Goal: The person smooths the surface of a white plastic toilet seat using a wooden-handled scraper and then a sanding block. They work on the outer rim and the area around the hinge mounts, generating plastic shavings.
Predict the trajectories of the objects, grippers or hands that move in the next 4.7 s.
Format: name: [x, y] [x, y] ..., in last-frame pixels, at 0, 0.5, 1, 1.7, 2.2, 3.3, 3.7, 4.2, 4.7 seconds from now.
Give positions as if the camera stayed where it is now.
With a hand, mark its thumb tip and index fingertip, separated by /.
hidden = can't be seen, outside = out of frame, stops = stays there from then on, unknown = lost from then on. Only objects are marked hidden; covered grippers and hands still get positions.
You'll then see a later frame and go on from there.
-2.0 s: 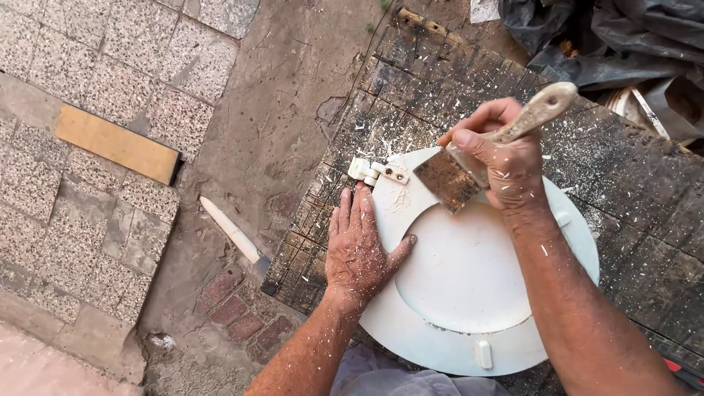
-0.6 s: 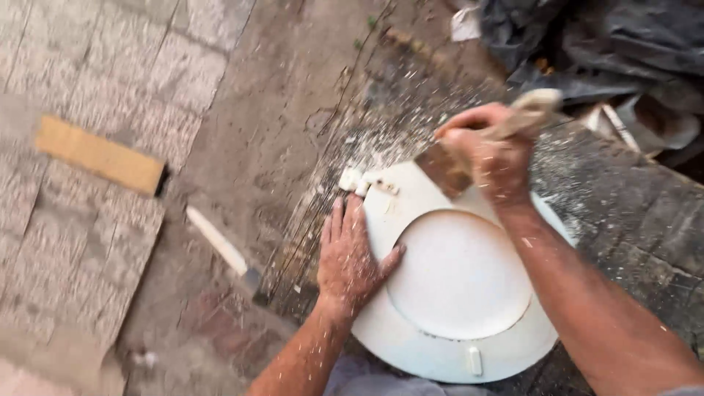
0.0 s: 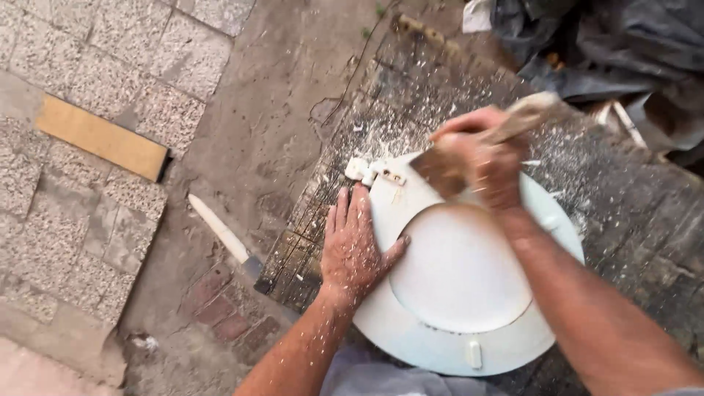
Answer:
wooden-handled metal scraper: [473, 151] [477, 143] [471, 135] [440, 143] [450, 138] [476, 143] [441, 143] [428, 140] [488, 142]
right hand: [440, 143]/[434, 136] [445, 133]/[452, 116] [439, 134]/[434, 125] [408, 136]/[403, 132] [415, 132]/[417, 112] [449, 128]/[446, 119] [412, 138]/[409, 128] [397, 134]/[394, 130] [458, 128]/[457, 118]

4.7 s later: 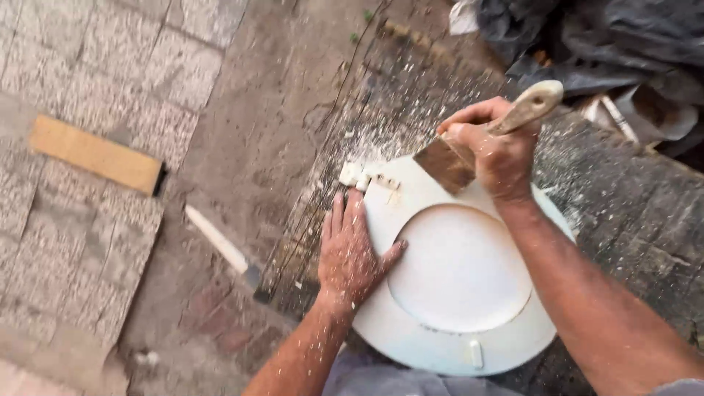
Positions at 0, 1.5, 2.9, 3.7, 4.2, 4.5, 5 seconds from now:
wooden-handled metal scraper: [477, 143] [456, 178] [449, 166] [479, 163] [459, 166] [458, 167] [471, 174]
right hand: [448, 130]/[446, 120] [427, 172]/[428, 160] [422, 159]/[421, 153] [464, 140]/[459, 137] [430, 179]/[433, 149] [427, 176]/[425, 145] [444, 188]/[446, 157]

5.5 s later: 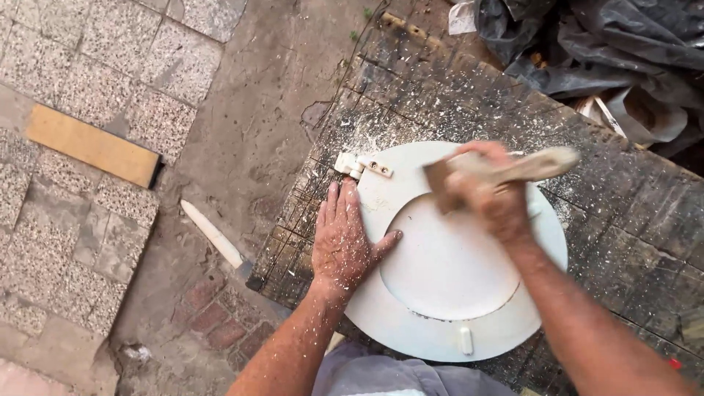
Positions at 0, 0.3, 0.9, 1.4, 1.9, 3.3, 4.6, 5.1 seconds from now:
wooden-handled metal scraper: [482, 176] [461, 189] [460, 184] [467, 171] [475, 165] [455, 316] [463, 216] [441, 218]
left hand: [401, 234]/[352, 184] [403, 238]/[350, 184] [408, 248]/[350, 184] [408, 246]/[350, 184] [408, 248]/[350, 185] [431, 285]/[436, 291] [387, 249]/[335, 201] [387, 250]/[335, 198]
right hand: [445, 182]/[451, 154] [423, 195]/[422, 166] [438, 177]/[443, 148] [435, 168]/[447, 148] [446, 166]/[456, 141] [457, 366]/[435, 289] [479, 248]/[429, 205] [459, 252]/[406, 210]

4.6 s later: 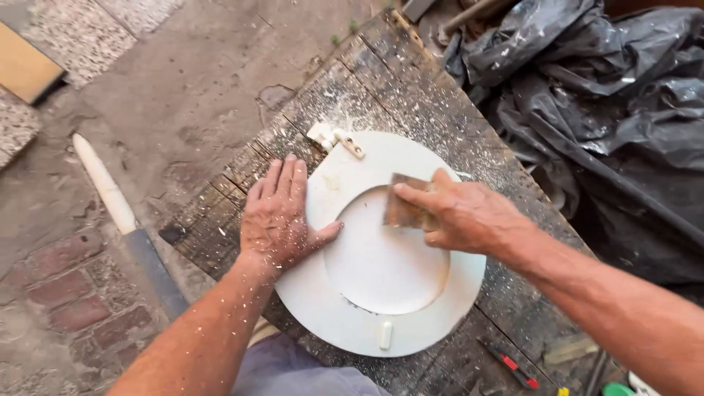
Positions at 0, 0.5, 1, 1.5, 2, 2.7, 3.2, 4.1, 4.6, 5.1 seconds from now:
wooden-handled metal scraper: [424, 206] [404, 202] [403, 195] [408, 190] [395, 183] [363, 185] [389, 208] [348, 215] [372, 187] [350, 203]
left hand: [337, 225]/[300, 162] [337, 227]/[300, 159] [338, 205]/[300, 155] [335, 205]/[302, 160] [330, 203]/[302, 161] [316, 197]/[308, 165] [307, 209]/[309, 172] [267, 224]/[271, 206] [261, 223]/[267, 205] [267, 224]/[272, 206]
right hand: [430, 238]/[394, 189] [412, 237]/[373, 187] [412, 229]/[373, 175] [419, 224]/[384, 175] [406, 218]/[374, 168] [364, 216]/[341, 160] [396, 240]/[367, 184] [357, 249]/[295, 211] [383, 221]/[329, 178] [362, 236]/[325, 185]

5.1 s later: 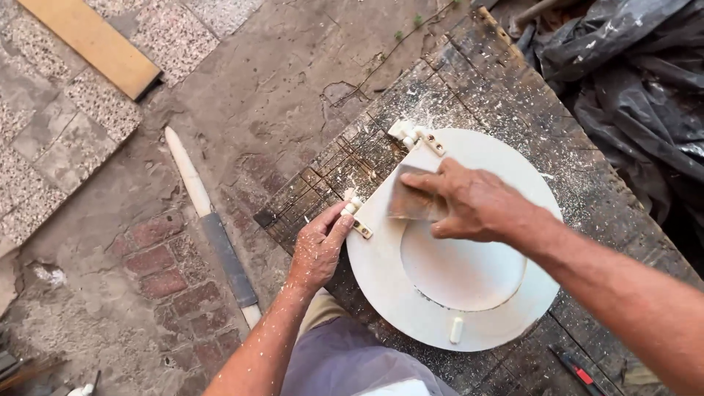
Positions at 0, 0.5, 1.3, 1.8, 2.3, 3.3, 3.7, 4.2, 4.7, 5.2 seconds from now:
wooden-handled metal scraper: [429, 200] [439, 191] [440, 203] [421, 200] [443, 178] [421, 201] [413, 210] [430, 232] [425, 234] [412, 227]
right hand: [441, 232]/[405, 182] [431, 221]/[424, 164] [450, 225]/[391, 196] [433, 222]/[375, 206] [447, 191]/[402, 183] [441, 221]/[386, 207] [427, 224]/[370, 213] [421, 260]/[416, 208] [408, 258]/[410, 209] [394, 249]/[399, 201]

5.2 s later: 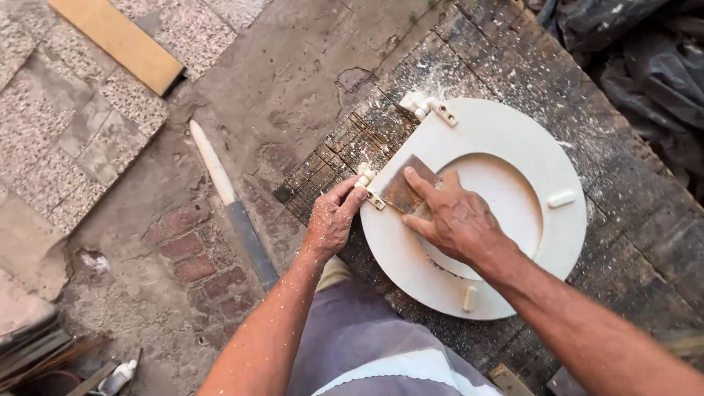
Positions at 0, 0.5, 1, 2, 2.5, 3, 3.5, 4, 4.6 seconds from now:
wooden-handled metal scraper: [424, 198] [417, 196] [414, 199] [406, 268] [377, 244] [385, 252] [388, 259] [360, 238] [389, 274]
right hand: [406, 219]/[410, 174] [395, 214]/[408, 172] [393, 217]/[402, 169] [391, 289]/[395, 235] [366, 264]/[365, 215] [376, 271]/[374, 220] [381, 275]/[379, 228] [357, 257]/[353, 207] [380, 294]/[382, 242]

